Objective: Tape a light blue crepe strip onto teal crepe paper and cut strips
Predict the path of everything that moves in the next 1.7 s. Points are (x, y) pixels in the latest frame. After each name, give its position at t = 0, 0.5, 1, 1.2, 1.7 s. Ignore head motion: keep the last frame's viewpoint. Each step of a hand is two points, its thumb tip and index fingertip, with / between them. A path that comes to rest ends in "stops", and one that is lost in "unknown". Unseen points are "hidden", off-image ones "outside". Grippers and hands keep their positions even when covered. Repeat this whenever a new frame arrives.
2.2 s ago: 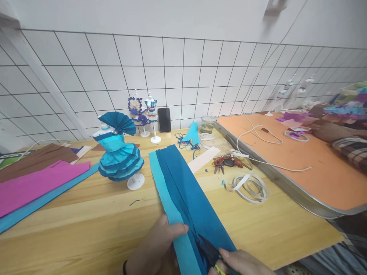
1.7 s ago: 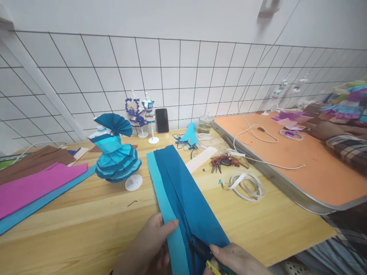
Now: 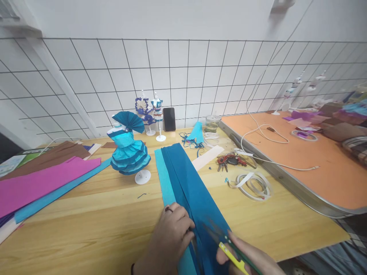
yellow and green handled scissors: hidden (232, 220) (239, 206) (239, 210) (238, 211)
light blue crepe strip: (170, 203) (172, 204) (178, 207) stops
left hand: (189, 229)/(194, 231) (175, 227)/(190, 207) (177, 227)/(190, 225) (172, 213)/(176, 216) (165, 182)/(166, 188)

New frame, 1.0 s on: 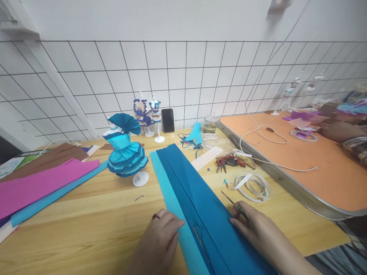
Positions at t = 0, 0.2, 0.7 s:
left hand: (174, 230)/(187, 228) (169, 215)/(174, 219) (163, 184)/(164, 190)

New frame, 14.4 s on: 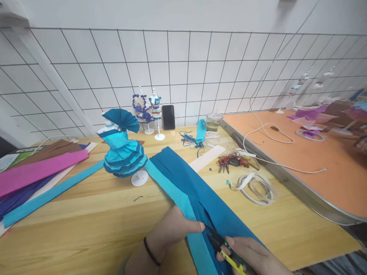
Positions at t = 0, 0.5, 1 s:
yellow and green handled scissors: hidden (255, 226) (249, 213)
teal crepe paper sheet: (204, 202) (213, 208) (215, 207)
left hand: (210, 228)/(207, 204) (204, 228)/(202, 210) (204, 229)/(203, 210)

